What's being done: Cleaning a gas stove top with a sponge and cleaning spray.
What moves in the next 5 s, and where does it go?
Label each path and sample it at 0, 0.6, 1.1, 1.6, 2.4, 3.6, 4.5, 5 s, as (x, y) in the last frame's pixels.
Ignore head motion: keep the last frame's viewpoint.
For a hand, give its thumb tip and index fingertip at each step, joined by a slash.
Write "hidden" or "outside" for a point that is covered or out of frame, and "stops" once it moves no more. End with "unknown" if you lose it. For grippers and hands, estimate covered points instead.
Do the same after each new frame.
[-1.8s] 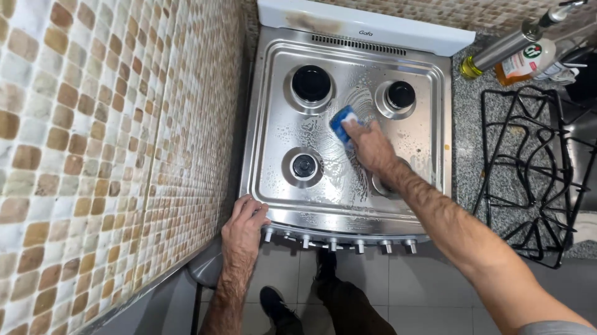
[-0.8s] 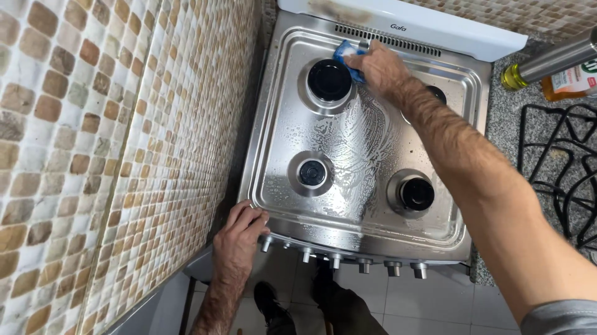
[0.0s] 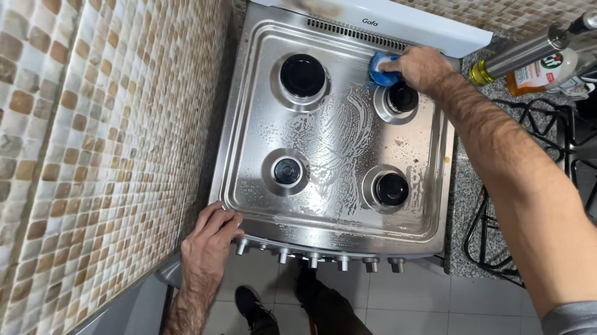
blue sponge: (383, 69) (430, 106) (428, 122) (434, 143) (423, 169) (429, 181) (417, 174) (381, 153)
right hand: (396, 83)/(378, 68) (432, 118)/(437, 112) (422, 135)/(437, 127) (437, 154)/(440, 145) (428, 175)/(429, 173) (427, 197)/(435, 180) (425, 187)/(420, 177) (382, 164)/(378, 147)

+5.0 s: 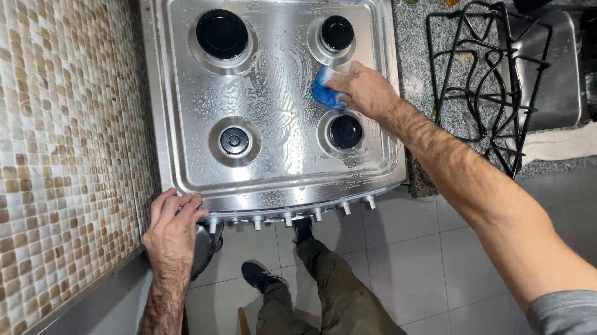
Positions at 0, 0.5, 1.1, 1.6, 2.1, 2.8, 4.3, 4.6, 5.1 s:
blue sponge: (327, 87) (330, 84) (275, 118) (288, 93) (296, 157) (200, 187) (177, 115) (133, 38) (144, 42)
left hand: (199, 213)/(198, 198) (196, 216)/(197, 199) (212, 209)/(203, 197) (215, 208)/(209, 197) (221, 205)/(210, 195) (209, 210)/(187, 189) (213, 217)/(189, 198) (214, 218)/(196, 198) (208, 220)/(191, 201)
right hand: (332, 98)/(325, 83) (344, 97)/(337, 83) (284, 135)/(280, 124) (295, 104)/(284, 89) (299, 171)/(294, 160) (206, 200)/(202, 186) (164, 126)/(186, 128) (138, 37)/(146, 36) (145, 48)/(144, 26)

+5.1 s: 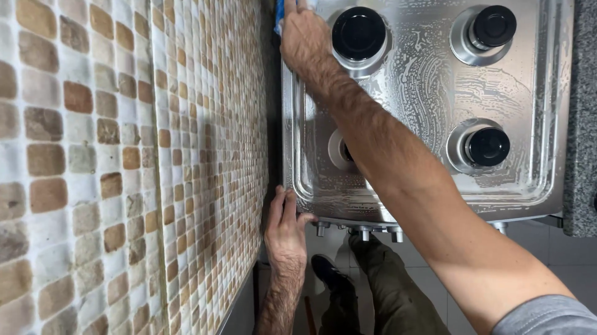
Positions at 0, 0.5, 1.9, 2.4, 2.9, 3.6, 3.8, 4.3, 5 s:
blue sponge: (285, 13) (281, 15) hidden hidden (371, 6) (364, 80) (312, 56) (312, 53) (322, 35)
left hand: (300, 214)/(290, 191) (301, 215)/(292, 194) (297, 221)/(287, 196) (296, 222)/(278, 198) (288, 218)/(283, 194) (315, 212)/(289, 187) (305, 213)/(291, 186) (307, 210)/(292, 185) (309, 209)/(295, 183)
right hand: (284, 21)/outside (290, 22)/(292, 15) unknown

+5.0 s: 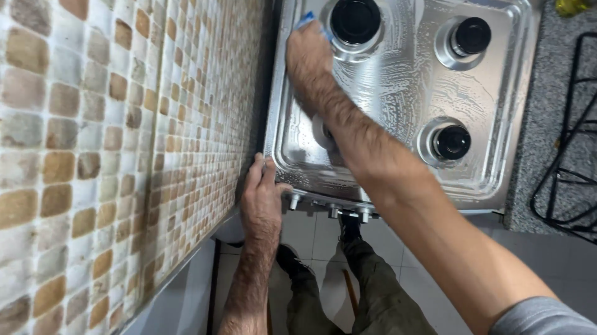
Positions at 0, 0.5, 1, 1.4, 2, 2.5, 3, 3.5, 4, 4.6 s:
blue sponge: (311, 25) (302, 153) (453, 185) (455, 170) (505, 53) (491, 2) (412, 5) outside (511, 8) outside
left hand: (283, 187)/(272, 160) (287, 188)/(270, 161) (285, 188)/(266, 160) (282, 183)/(263, 156) (284, 181)/(262, 152) (276, 186)/(259, 155) (276, 185)/(258, 156) (278, 184)/(261, 157) (276, 184)/(260, 156) (277, 185)/(257, 153)
right hand: (300, 42)/(309, 34) (305, 164)/(304, 153) (459, 194)/(462, 186) (448, 181)/(456, 179) (501, 68)/(508, 64) (526, 4)/(487, 5) (424, 7)/(422, 6) outside (546, 2)/(511, 12) outside

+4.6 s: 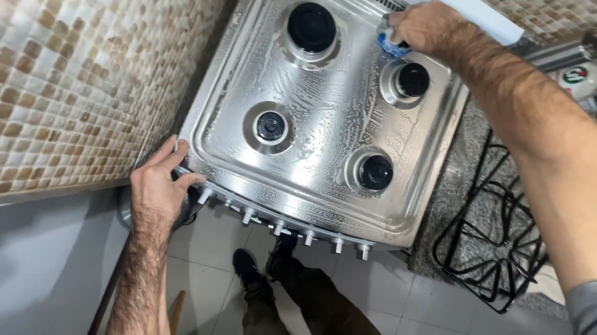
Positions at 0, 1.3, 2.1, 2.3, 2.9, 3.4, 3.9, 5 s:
blue sponge: (392, 42) (399, 48) (428, 53) (420, 51) (400, 38) (549, 222) (575, 253) (556, 230)
left hand: (199, 183)/(185, 146) (210, 182)/(197, 148) (207, 182)/(193, 151) (207, 180)/(195, 149) (208, 181)/(190, 146) (366, 278)/(358, 260) (594, 267)/outside outside
right hand: (412, 39)/(394, 41) (418, 46)/(405, 43) (435, 52)/(430, 32) (415, 41)/(423, 47) (403, 27)/(407, 5) (565, 225)/(567, 213) (590, 255)/(581, 243) (580, 222)/(554, 223)

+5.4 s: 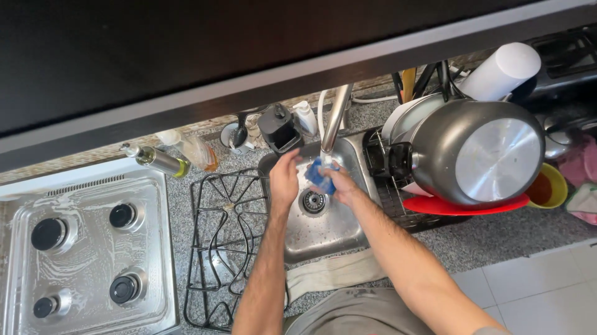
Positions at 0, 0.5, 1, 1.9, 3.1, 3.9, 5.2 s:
left hand: (292, 162)/(300, 150) (289, 213)/(297, 204) (295, 208)/(302, 201) (308, 203)/(312, 194) (305, 163)/(308, 161) (289, 173)/(300, 168) (298, 191)/(300, 184)
right hand: (321, 171)/(329, 160) (314, 158)/(313, 171) (315, 155)/(312, 172) (312, 153)/(314, 166) (327, 159)/(329, 158) (323, 164)/(313, 162) (317, 151)/(313, 165)

